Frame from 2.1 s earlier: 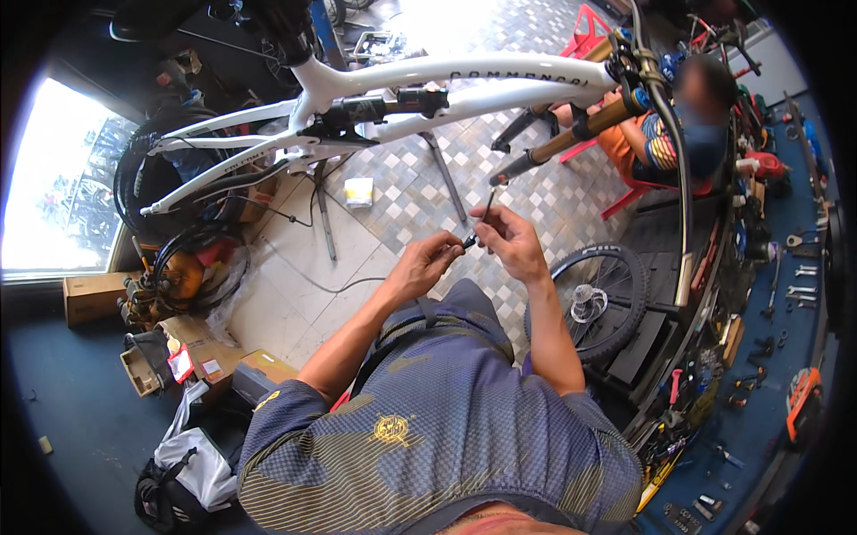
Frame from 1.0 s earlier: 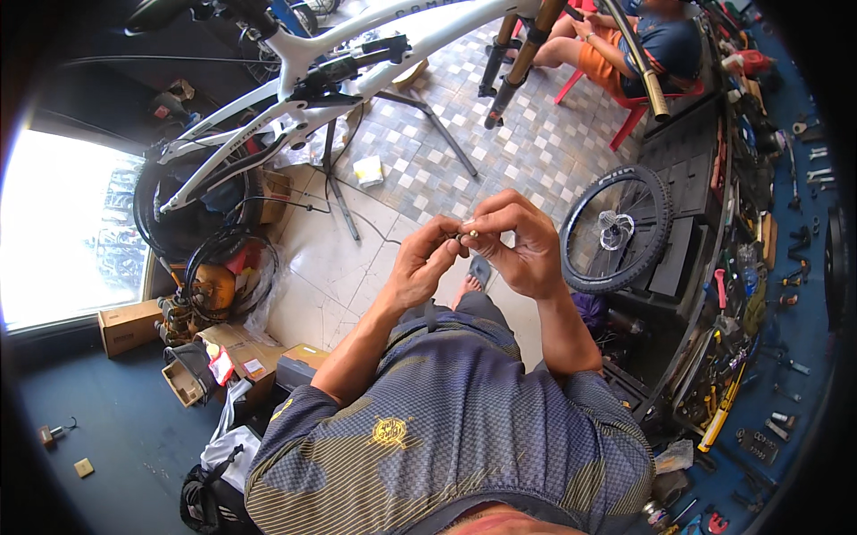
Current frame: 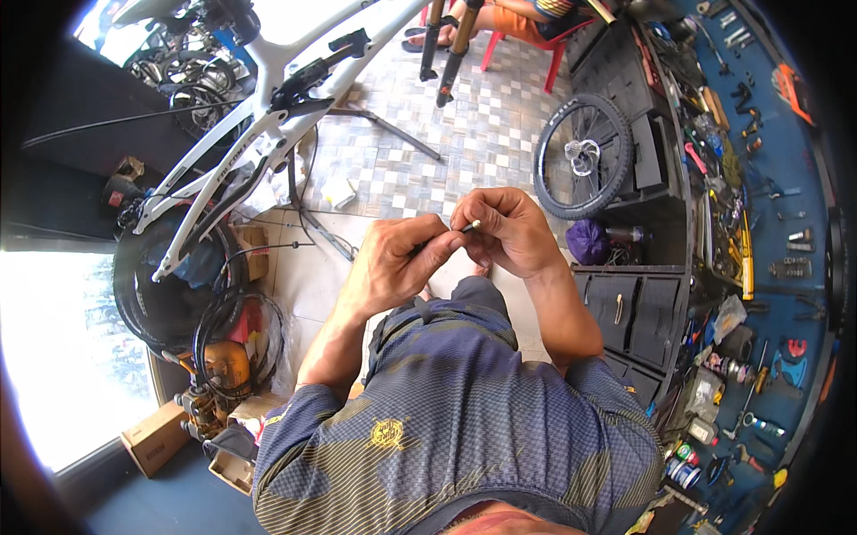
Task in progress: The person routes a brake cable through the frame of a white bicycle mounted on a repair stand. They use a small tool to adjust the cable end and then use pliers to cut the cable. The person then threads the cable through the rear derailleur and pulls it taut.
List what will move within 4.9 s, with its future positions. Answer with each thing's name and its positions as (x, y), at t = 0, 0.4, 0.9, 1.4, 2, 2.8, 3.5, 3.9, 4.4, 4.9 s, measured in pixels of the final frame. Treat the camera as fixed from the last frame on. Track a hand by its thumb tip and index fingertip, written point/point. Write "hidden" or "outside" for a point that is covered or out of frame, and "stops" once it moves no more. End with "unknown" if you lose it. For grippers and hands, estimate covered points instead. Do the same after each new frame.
black brake hose: (463, 230) (445, 219) (442, 221) (437, 222) (439, 227) (458, 247) (460, 240) (505, 240) (624, 278) (660, 283)
left hand: (458, 237)/(442, 248) (435, 223)/(426, 257) (424, 219)/(424, 264) unknown
right hand: (482, 201)/(457, 222) (460, 220)/(444, 213) (453, 226)/(442, 216) (449, 226)/(437, 215) (455, 221)/(444, 206) (474, 216)/(465, 217) (487, 204)/(467, 211) (528, 229)/(513, 219) (642, 284)/(645, 273) (688, 309)/(689, 302)

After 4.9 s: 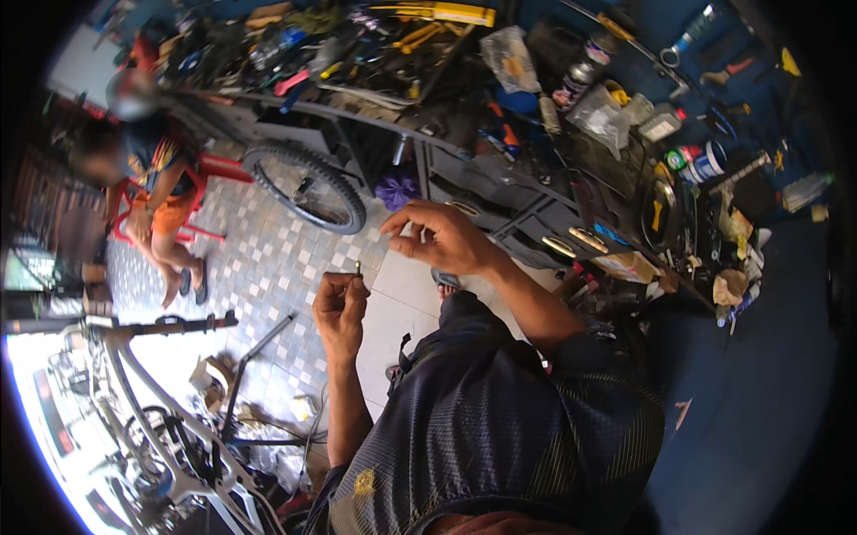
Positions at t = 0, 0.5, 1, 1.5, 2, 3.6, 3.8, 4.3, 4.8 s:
black brake hose: (359, 273) (373, 220) (370, 203) (365, 212) (354, 222) (228, 208) (213, 213) (200, 205) (208, 213)
left hand: (356, 281)/(356, 286) (375, 227)/(376, 223) (369, 212)/(370, 199) (367, 220)/(366, 208) (357, 231)/(356, 220) (226, 212)/(232, 206) (211, 216)/(217, 210) (199, 206)/(204, 203) (208, 209)/(210, 209)
right hand: (396, 245)/(392, 233) (517, 147)/(521, 136) (539, 146)/(544, 136) (517, 134)/(520, 125) (482, 143)/(483, 132) (277, 163)/(279, 153) (256, 137)/(258, 127) (247, 4)/outside outside

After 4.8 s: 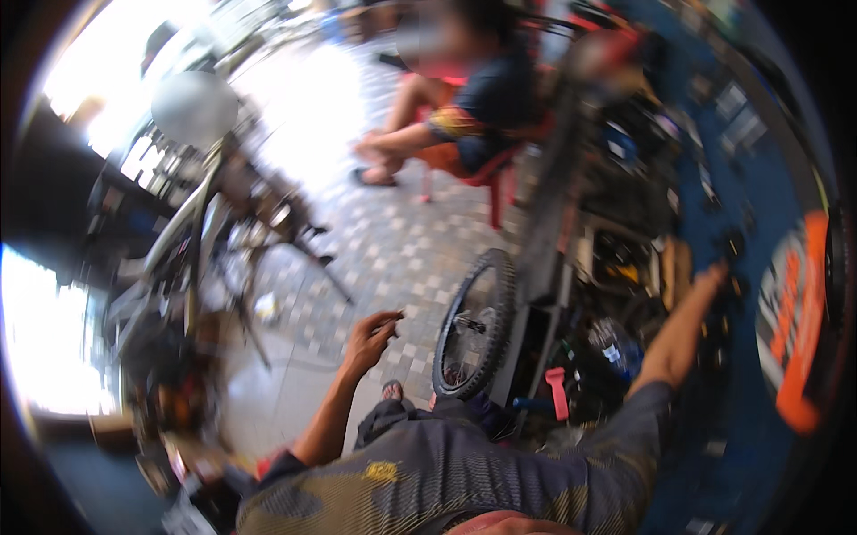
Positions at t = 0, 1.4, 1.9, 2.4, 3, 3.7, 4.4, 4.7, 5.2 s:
black brake hose: (390, 322) (234, 422) (204, 450) (184, 458) (187, 477) (186, 477) (187, 474) (189, 472) (216, 456)
black hose cutter tool: (730, 249) (243, 444) (228, 445) (194, 450) (184, 473) (186, 480) (188, 480) (193, 476) (211, 474)
left hand: (392, 326)/(397, 319) (233, 428)/(236, 422) (206, 453)/(205, 445) (187, 462)/(183, 457) (191, 479)/(183, 473) (188, 475)/(184, 472) (187, 472)/(185, 469) (190, 470)/(187, 467) (219, 457)/(217, 452)
right hand: (717, 239)/(721, 248) (260, 449)/(251, 424) (245, 446)/(234, 432) (214, 454)/(196, 436) (203, 469)/(184, 455) (203, 475)/(186, 462) (206, 478)/(190, 461) (205, 470)/(199, 460) (220, 471)/(229, 461)

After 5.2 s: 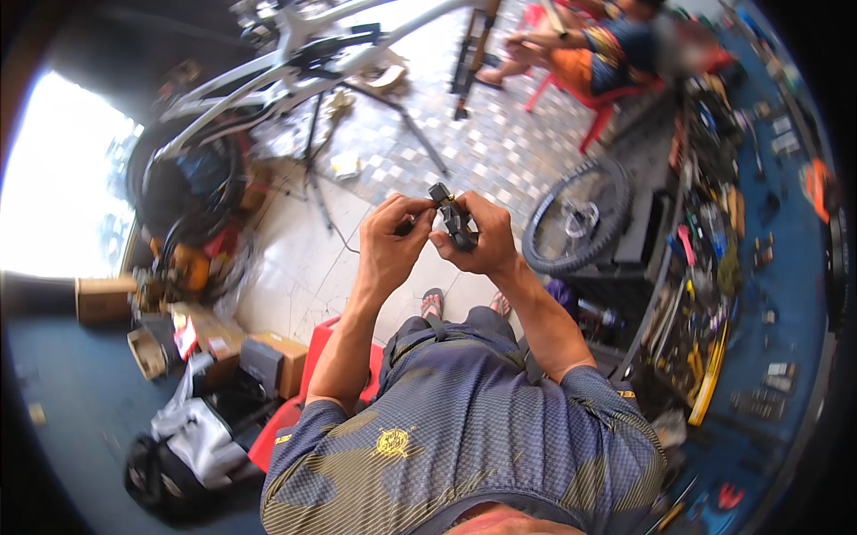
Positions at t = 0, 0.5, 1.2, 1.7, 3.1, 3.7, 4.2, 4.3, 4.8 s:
black brake hose: (422, 214) (557, 278) (575, 390) (556, 388) (586, 407) (588, 407) (582, 415) (577, 410) (560, 375)
black hose cutter tool: (453, 217) (575, 300) (582, 409) (567, 403) (606, 427) (596, 428) (585, 430) (593, 447) (590, 513)
left hand: (430, 215)/(429, 205) (564, 283)/(568, 280) (578, 398)/(577, 393) (551, 400)/(551, 395) (584, 411)/(590, 407) (588, 407)/(591, 406) (581, 417)/(586, 414) (574, 412)/(577, 409) (561, 379)/(553, 378)
right hand: (429, 236)/(455, 217) (554, 297)/(585, 307) (574, 408)/(572, 411) (565, 402)/(554, 414) (598, 432)/(587, 424) (581, 434)/(603, 431) (577, 431)/(586, 433) (594, 438)/(601, 438) (590, 505)/(582, 515)

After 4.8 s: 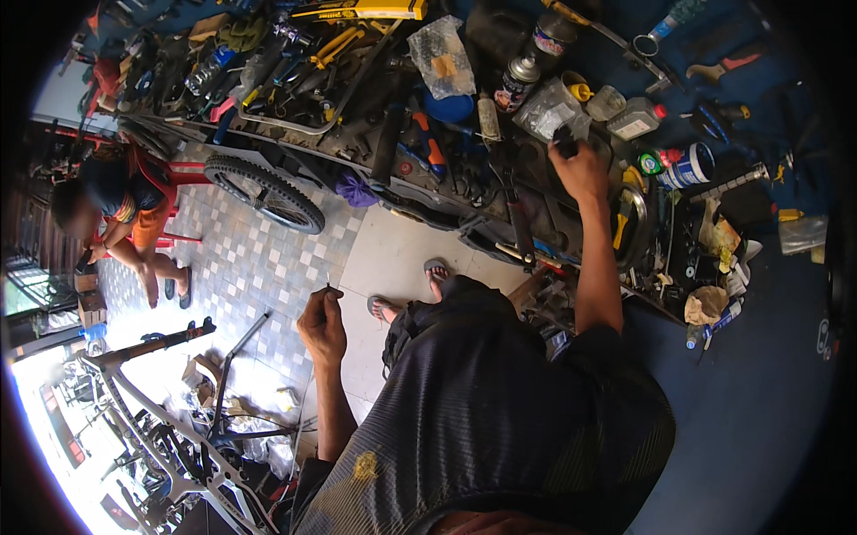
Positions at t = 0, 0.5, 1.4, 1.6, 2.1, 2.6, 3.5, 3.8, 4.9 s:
black brake hose: (327, 292) (323, 282) (332, 287) (330, 302) (335, 323) (352, 303) (338, 265) (331, 268) (260, 392)
black hose cutter tool: (566, 142) (548, 155) (555, 166) (555, 166) (555, 166) (555, 166) (555, 166) (555, 166) hidden
black-handled scissors: hidden hidden hidden hidden hidden hidden (683, 208) (672, 212) (333, 272)
left hand: (328, 293)/(335, 294) (327, 284)/(334, 280) (328, 295)/(338, 284) (329, 312)/(337, 301) (335, 334)/(349, 321) (351, 311)/(361, 301) (340, 271)/(349, 266) (331, 276)/(340, 270) (262, 393)/(259, 385)
right hand: (551, 147)/(572, 150) (529, 163)/(562, 158) (355, 318)/(347, 283) (329, 342)/(325, 320) (338, 331)/(342, 321) (560, 182)/(562, 178) (674, 214)/(677, 212) (661, 221)/(666, 220) (347, 296)/(332, 272)

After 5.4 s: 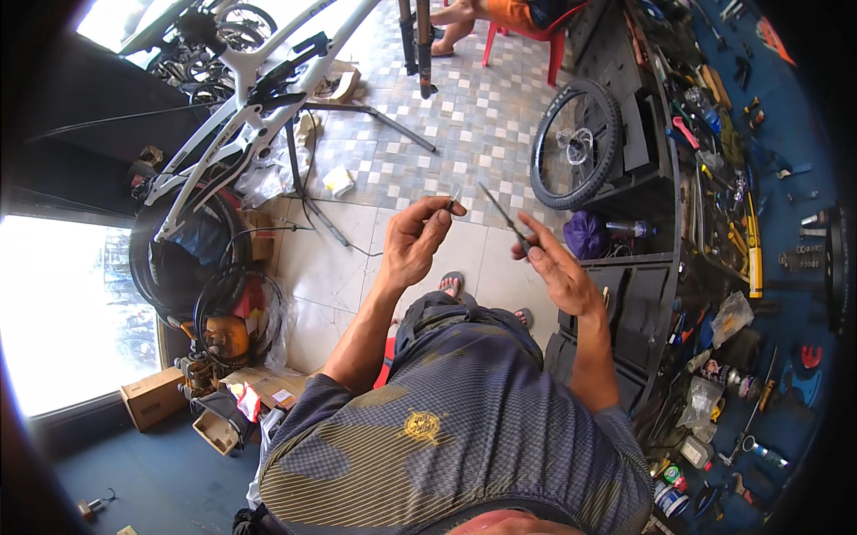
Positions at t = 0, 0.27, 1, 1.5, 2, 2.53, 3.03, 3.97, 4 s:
black brake hose: (449, 206) (434, 203) (444, 203) (449, 204) (444, 212) (447, 216) (442, 218) (446, 233) (445, 232)
black-handled scissors: (514, 230) (505, 234) (474, 215) (477, 212) (477, 214) (480, 217) (495, 215) (486, 233) (485, 232)
left hand: (447, 214)/(458, 212) (429, 208)/(442, 208) (430, 207)/(447, 216) (435, 206)/(453, 213) (440, 210)/(456, 218) (446, 215)/(458, 225) (446, 219)/(458, 211) (446, 236)/(455, 231) (446, 235)/(455, 231)
right hand: (532, 253)/(523, 219) (510, 271)/(500, 219) (466, 252)/(488, 205) (468, 248)/(493, 203) (478, 247)/(492, 203) (475, 257)/(493, 209) (479, 261)/(507, 205) (485, 269)/(498, 222) (486, 267)/(499, 222)

